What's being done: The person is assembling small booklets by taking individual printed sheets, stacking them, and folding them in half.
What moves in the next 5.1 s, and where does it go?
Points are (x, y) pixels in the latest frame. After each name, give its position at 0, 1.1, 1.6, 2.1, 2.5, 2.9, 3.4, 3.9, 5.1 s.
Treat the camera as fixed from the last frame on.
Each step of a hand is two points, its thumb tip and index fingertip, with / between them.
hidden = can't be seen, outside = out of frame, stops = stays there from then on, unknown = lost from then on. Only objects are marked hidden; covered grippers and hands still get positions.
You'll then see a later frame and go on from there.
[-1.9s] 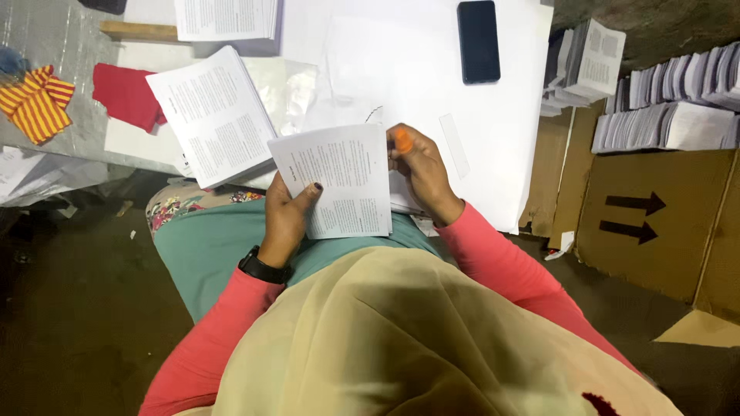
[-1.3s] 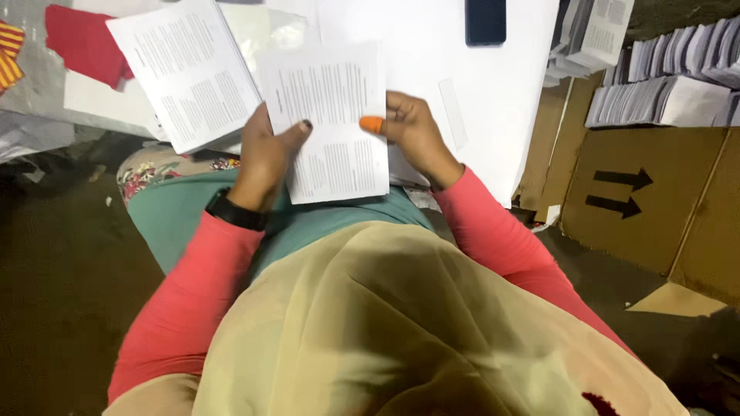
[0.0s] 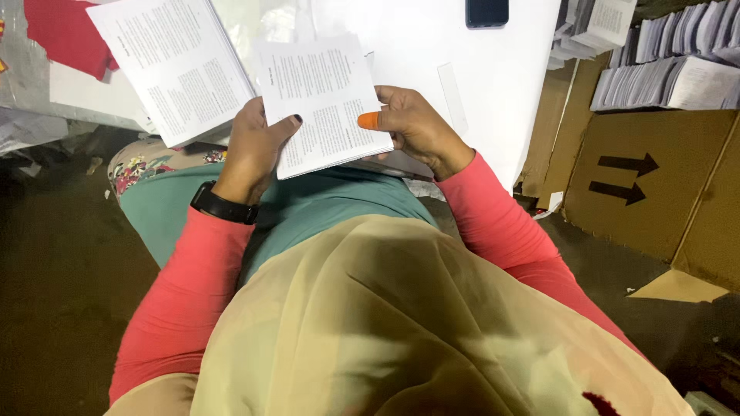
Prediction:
thin bundle of printed sheets: (321, 106) (330, 107) (331, 83) (338, 71) (338, 80) (335, 95) (341, 101) (329, 97) (336, 100)
left hand: (305, 113)/(296, 96) (304, 110)/(299, 97) (307, 107)/(296, 88) (285, 104)/(284, 95) (279, 96)/(280, 92) (276, 96)/(283, 98) (283, 100)/(291, 102) (271, 106)/(263, 77) (292, 131)/(294, 105)
right hand: (356, 120)/(349, 105) (359, 106)/(356, 91) (354, 107)/(351, 95) (355, 115)/(357, 99) (356, 124)/(355, 108) (354, 137)/(349, 120) (355, 143)/(348, 124) (352, 142)/(346, 123) (347, 146)/(341, 125)

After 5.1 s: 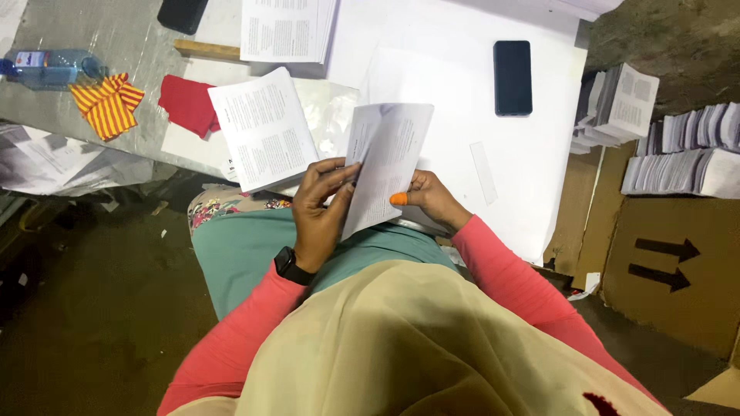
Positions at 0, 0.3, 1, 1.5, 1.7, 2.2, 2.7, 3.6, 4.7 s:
thin bundle of printed sheets: (384, 164) (383, 166) (380, 165) (375, 161) (382, 154) (382, 156) (260, 130) hidden hidden
thick stack of printed sheets: (286, 29) (286, 29) (286, 29) (286, 29) (286, 29) (286, 29) (286, 29) (293, 14) outside
left hand: (350, 184)/(355, 164) (346, 179)/(346, 160) (339, 174)/(341, 161) (335, 172)/(331, 147) (333, 173)/(334, 155) (344, 172)/(340, 154) (246, 148)/(218, 126) (239, 80)/(213, 61) outside
right hand: (387, 202)/(384, 185) (387, 201)/(384, 185) (389, 201)/(385, 183) (387, 199)/(384, 180) (391, 188)/(390, 172) (392, 181)/(393, 166) (287, 160)/(296, 113) (336, 49)/(347, 49) (332, 2)/(320, 24)

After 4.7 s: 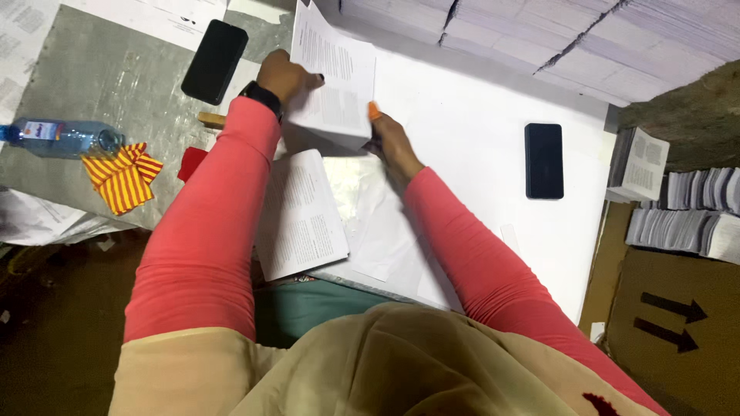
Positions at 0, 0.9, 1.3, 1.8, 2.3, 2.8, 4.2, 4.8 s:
thick stack of printed sheets: (332, 83) (463, 209) (459, 277) (454, 269) (461, 303) (463, 307) (475, 304) (474, 304)
left hand: (324, 78)/(289, 64) (444, 238)/(406, 195) (450, 299)/(425, 250) (444, 287)/(417, 247) (445, 307)/(416, 277) stops
right hand: (373, 104)/(354, 114) (470, 260)/(508, 220) (446, 301)/(487, 246) (446, 280)/(474, 251) (458, 314)/(485, 272) (465, 321)/(484, 280) (475, 333)/(495, 275) (481, 336)/(501, 279)

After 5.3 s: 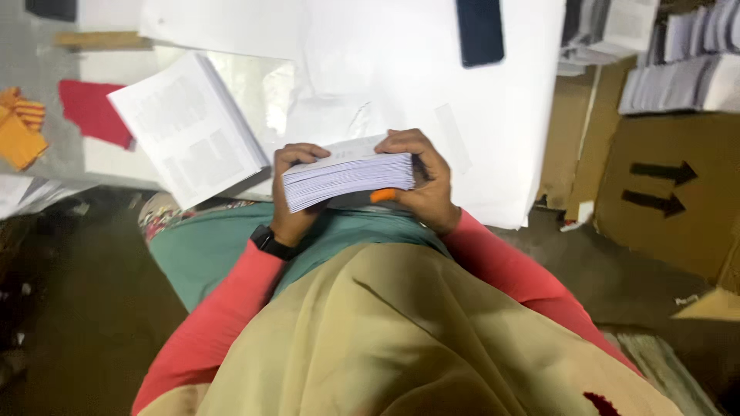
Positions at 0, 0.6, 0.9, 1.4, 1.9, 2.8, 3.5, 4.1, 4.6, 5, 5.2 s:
stack of printed sheets: (187, 127) (187, 127) (187, 127) (187, 127) (187, 127) (187, 127) (187, 127) hidden hidden hidden (227, 176)
thick stack of printed sheets: (347, 176) (351, 166) (350, 133) (348, 140) (347, 154) (334, 158) (327, 167) (147, 128) (185, 129) stops
left hand: (345, 184)/(308, 165) (343, 173)/(310, 159) (343, 152)/(303, 128) (298, 165)/(306, 150) (332, 236)/(318, 195) (324, 227)/(308, 200) (319, 230)/(300, 202) (181, 190)/(148, 170) (181, 180)/(157, 179) (191, 169)/(187, 177) (184, 169)/(183, 188)
right hand: (370, 203)/(387, 152) (368, 194)/(384, 131) (343, 171)/(357, 134) (360, 173)/(374, 155) (356, 197)/(373, 172) (349, 230)/(365, 181) (347, 237)/(353, 188) (167, 162)/(180, 102) (184, 153)/(213, 108) (186, 147)/(216, 108) (209, 125)/(240, 106)

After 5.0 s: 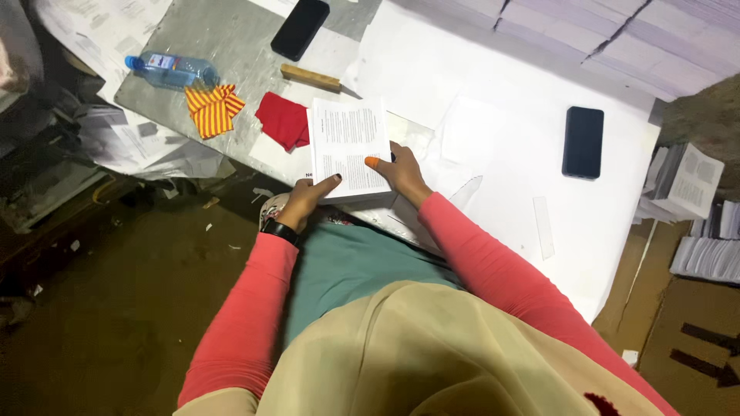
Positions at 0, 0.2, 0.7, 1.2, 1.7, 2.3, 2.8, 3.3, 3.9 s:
stack of printed sheets: hidden (362, 190) (369, 197) (373, 101) (374, 128) (384, 152) (382, 156) hidden hidden
thick stack of printed sheets: (350, 147) (357, 149) (354, 151) (379, 134) (378, 154) (387, 168) (379, 203) (340, 242) (120, 120)
left hand: (346, 174)/(324, 183) (351, 170)/(337, 184) (357, 187)/(352, 180) (374, 185)/(336, 138) (384, 191)/(322, 131) (380, 193)/(334, 146) (378, 238)/(341, 183) (331, 259)/(321, 228) (102, 140)/(110, 134)
right hand: (351, 158)/(373, 142) (376, 148)/(390, 146) (362, 149)/(367, 151) (381, 179)/(400, 125) (392, 196)/(413, 137) (388, 191)/(413, 139) (388, 211)/(408, 176) (362, 210)/(369, 196) (431, 236)/(441, 219)

